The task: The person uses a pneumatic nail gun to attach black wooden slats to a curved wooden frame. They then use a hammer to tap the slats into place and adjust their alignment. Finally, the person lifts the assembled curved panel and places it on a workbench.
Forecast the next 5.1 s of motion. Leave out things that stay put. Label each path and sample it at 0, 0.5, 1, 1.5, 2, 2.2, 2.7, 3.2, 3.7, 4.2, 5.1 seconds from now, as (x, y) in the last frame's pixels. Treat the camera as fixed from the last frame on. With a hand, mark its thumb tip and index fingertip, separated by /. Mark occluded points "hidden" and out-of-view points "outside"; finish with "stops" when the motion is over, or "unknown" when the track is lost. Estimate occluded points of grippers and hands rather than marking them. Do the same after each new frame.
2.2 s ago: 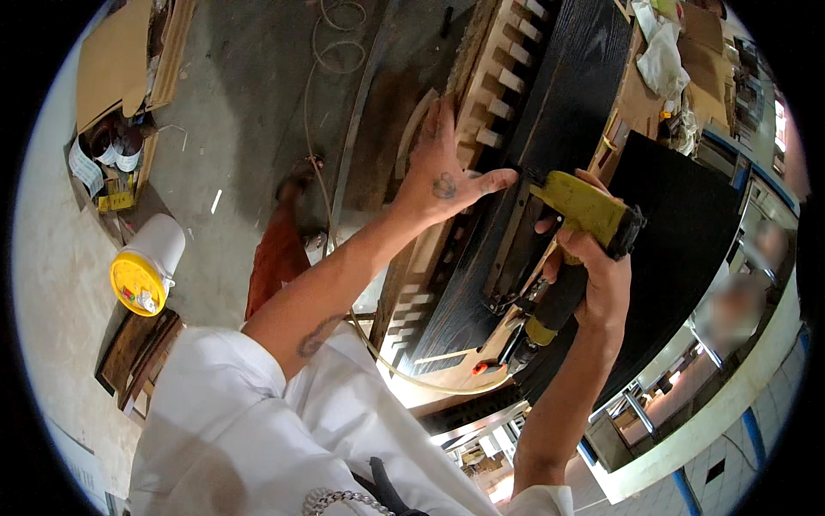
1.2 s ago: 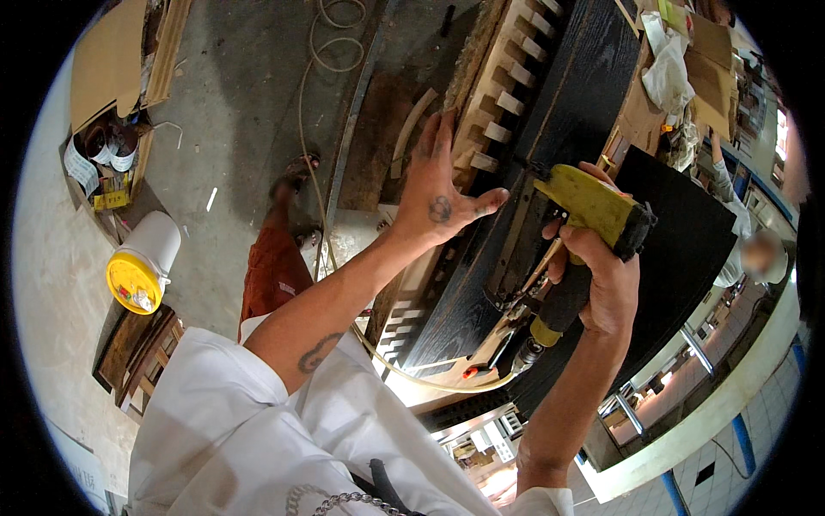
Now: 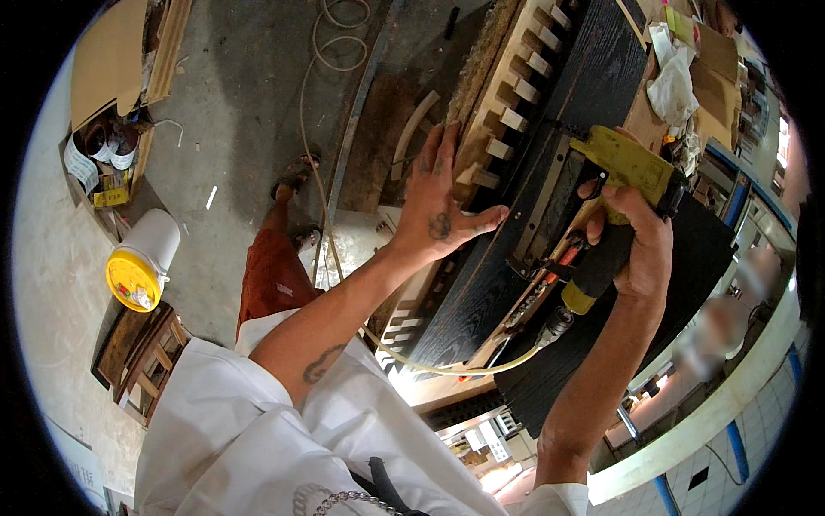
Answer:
yellow-green pneumatic nail gun: (596, 206) (612, 179) (613, 177) (628, 148) (608, 284) (591, 354) (642, 155) (639, 124) (641, 122) (639, 123) (653, 98)
long black wooden panel with slats: (531, 187) (535, 180) (538, 176) (540, 179) (554, 191) (557, 211) (591, 116) (595, 94) stops
left hand: (509, 220)/(452, 124) (506, 220)/(453, 126) (505, 220)/(452, 128) (505, 220)/(449, 129) (512, 205)/(446, 124) (553, 88)/(471, 13) (565, 93)/(493, 27) (564, 98)/(493, 23) (573, 95)/(491, 18) (580, 94)/(495, 22) (571, 95)/(495, 23)
right hand: (615, 190)/(614, 140) (631, 156)/(618, 129) (631, 153)/(619, 132) (646, 123)/(631, 111) (626, 272)/(637, 215) (592, 355)/(628, 288) (647, 133)/(642, 97) (643, 110)/(633, 78) (645, 106)/(634, 72) (644, 108)/(633, 76) (657, 79)/(641, 51)

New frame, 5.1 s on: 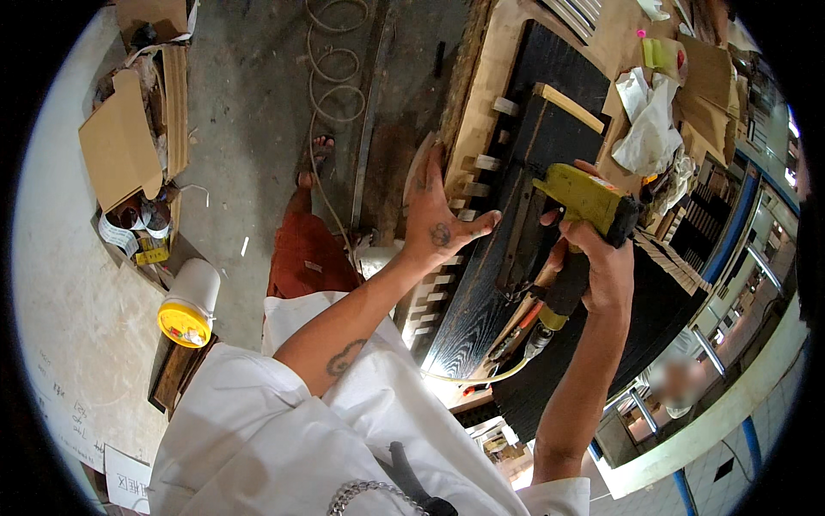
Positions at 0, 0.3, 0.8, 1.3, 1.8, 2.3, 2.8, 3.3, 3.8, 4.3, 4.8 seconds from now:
yellow-green pneumatic nail gun: (565, 239) (565, 233) (577, 203) (579, 205) (577, 206) (589, 180) (589, 178) (586, 173) (473, 379) (415, 425) (437, 412)
long black wooden panel with slats: (509, 239) (507, 238) (508, 236) (509, 236) (511, 240) (512, 242) (509, 240) (509, 244) (504, 245) (462, 257) (485, 338)
left hand: (505, 219)/(443, 145) (505, 222)/(437, 145) (502, 224)/(441, 144) (501, 223)/(441, 145) (509, 197)/(464, 97) (522, 147)/(529, 96) (525, 145)/(532, 94) (522, 147)/(527, 94) (516, 97)/(504, 74) (525, 101)/(500, 81) (404, 359)/(409, 337)
right hand: (567, 226)/(573, 170) (569, 224)/(573, 169) (585, 188)/(587, 140) (585, 193)/(587, 140) (584, 190)/(580, 148) (599, 161)/(592, 122) (602, 155)/(594, 114) (597, 149)/(590, 116) (457, 380)/(491, 348) (409, 422)/(427, 427) (482, 349)/(496, 348)

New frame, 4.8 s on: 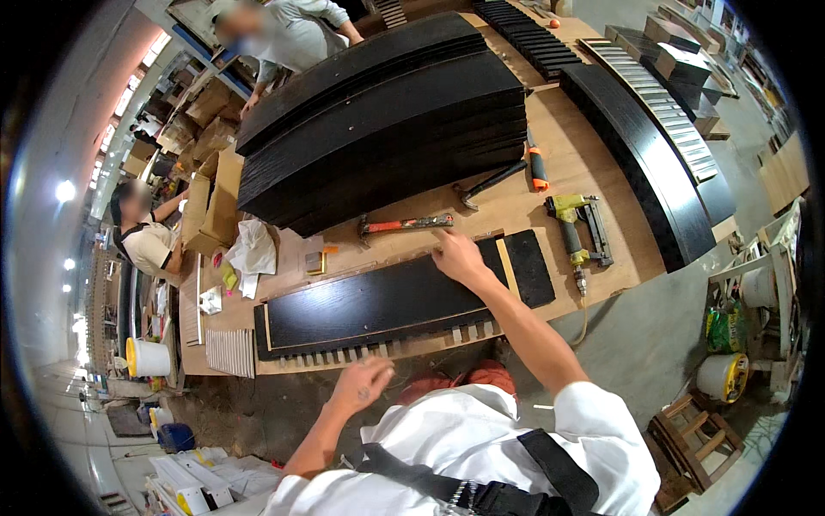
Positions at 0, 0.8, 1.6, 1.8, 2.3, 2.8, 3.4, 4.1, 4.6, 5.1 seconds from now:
claw hammer with orange neck and worn black grip: (402, 226) (470, 182) (269, 259) (307, 284) (332, 332) (405, 343) (535, 286) (373, 225) stops
long black wooden panel with slats: (380, 299) (366, 303) (323, 312) (322, 311) (326, 317) (366, 305) (384, 299) (362, 308) (357, 306) (344, 281)
left hand: (392, 372)/(390, 364) (362, 300)/(350, 279) (292, 307)/(287, 291) (295, 306)/(290, 290) (296, 307)/(292, 292) (380, 292)/(365, 269) (379, 294)/(365, 271) (381, 344)/(383, 312) (378, 344)/(394, 311) (340, 278)/(347, 267)
right hand: (435, 252)/(436, 231) (443, 160)/(450, 192) (246, 238)/(256, 265) (271, 275)/(277, 291) (289, 317)/(298, 335) (395, 314)/(397, 318) (495, 256)/(491, 277) (386, 372)/(379, 352) (374, 376)/(375, 353) (460, 306)/(483, 290)

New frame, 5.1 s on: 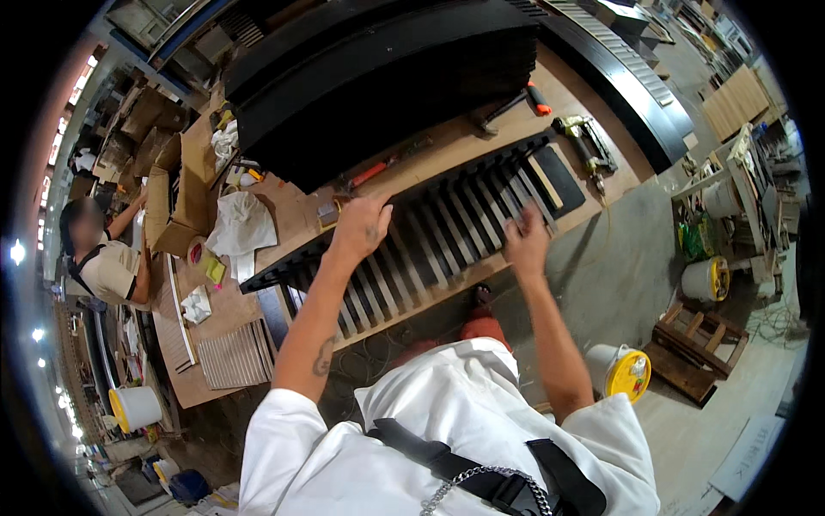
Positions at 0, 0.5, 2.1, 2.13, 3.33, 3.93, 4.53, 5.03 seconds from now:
claw hammer with orange neck and worn black grip: (384, 165) (384, 165) (384, 165) (387, 176) (248, 306) (245, 296) (242, 274) (251, 272)
long black wooden panel with slats: (406, 204) (394, 212) (359, 277) (356, 279) (308, 314) (321, 299) (330, 285) (336, 282)
left hand: (389, 210)/(391, 198) (248, 321)/(252, 320) (288, 346)/(286, 344) (289, 346)/(288, 344) (301, 334)/(297, 334) (301, 330)/(297, 331) (295, 314)/(287, 314) (296, 312)/(290, 312)
right hand: (509, 222)/(526, 204) (531, 161)/(537, 139) (388, 174)/(385, 165) (386, 175)/(383, 166) (254, 320)/(258, 321) (251, 315)/(250, 318) (244, 292)/(245, 293) (253, 275)/(252, 274)

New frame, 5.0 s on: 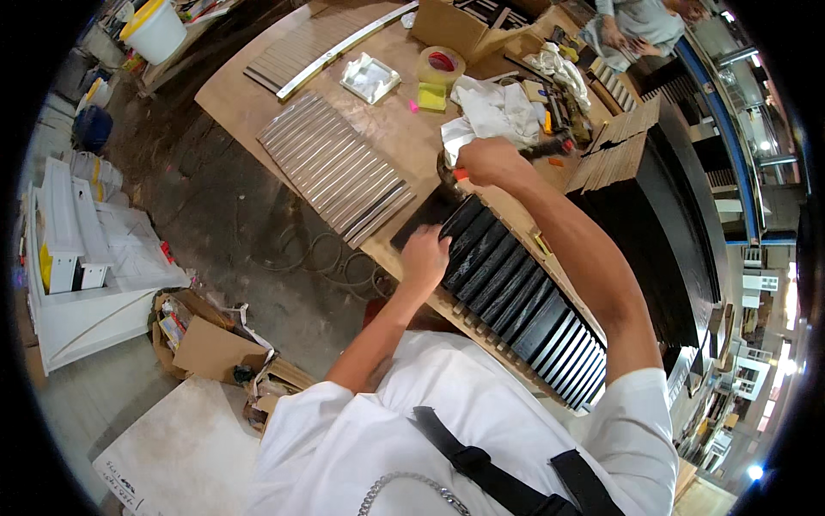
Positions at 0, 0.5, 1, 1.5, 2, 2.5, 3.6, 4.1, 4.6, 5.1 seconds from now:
claw hammer with orange neck and worn black grip: (480, 170) (473, 204) (438, 301) (472, 314) (560, 450) (536, 453) (552, 400) (567, 398) (564, 395) (560, 393)
long black wooden panel with slats: (522, 294) (509, 304) (528, 309) (523, 314) (568, 343) (562, 346) (558, 342) (559, 346) (554, 344) (551, 342)
left hand: (448, 239)/(440, 227) (429, 261)/(419, 251) (420, 261)/(414, 248) (440, 236)/(431, 212) (587, 360)/(601, 359) (593, 351)/(596, 356) (590, 356)/(593, 360) stops
right hand: (479, 176)/(475, 170) (454, 210)/(452, 201) (451, 272)/(442, 281) (499, 293)/(489, 301) (580, 447)/(574, 440) (555, 451)/(547, 450) (573, 405)/(575, 402) (597, 395)/(586, 395) stops

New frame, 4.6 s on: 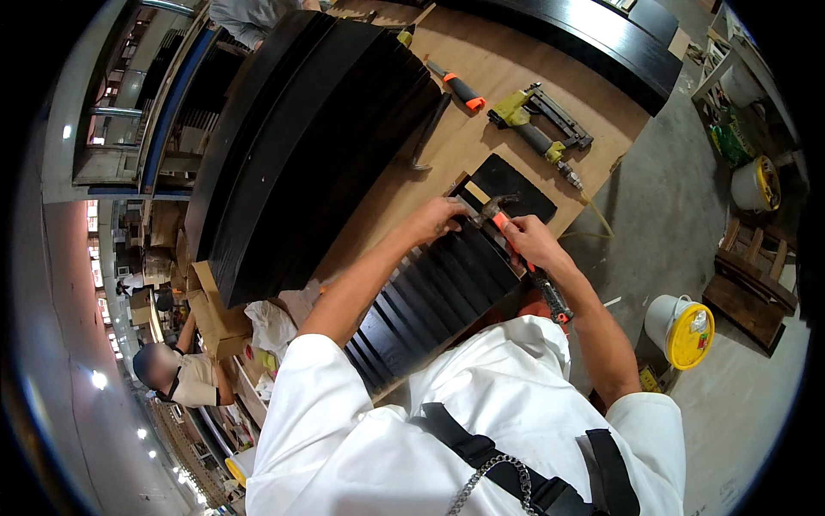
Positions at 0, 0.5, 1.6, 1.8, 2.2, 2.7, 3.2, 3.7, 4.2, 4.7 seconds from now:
claw hammer with orange neck and worn black grip: (523, 249) (521, 253) (424, 188) (383, 195) (383, 195) (397, 189) (320, 357) (303, 390) (295, 366) (306, 361)
long black wooden panel with slats: (423, 297) (423, 297) (388, 332) (387, 331) (409, 318) (424, 310) (387, 334) (357, 363) (359, 352) (361, 349)
left hand: (455, 229)/(468, 215) (452, 232)/(463, 218) (461, 295)/(459, 288) (354, 350)/(351, 347) (336, 395)/(336, 399) (338, 400)/(336, 404) (342, 403)/(336, 404) (344, 402)/(338, 402) (341, 399)/(335, 400) (335, 410)/(348, 406)
right hand: (507, 222)/(507, 238) (503, 224)/(504, 241) (409, 198)/(400, 182) (424, 196)/(420, 176) (497, 220)/(514, 195) (412, 187)/(394, 182) (335, 344)/(330, 341) (318, 375)/(322, 387) (309, 362)/(304, 362) (312, 362)/(310, 357)

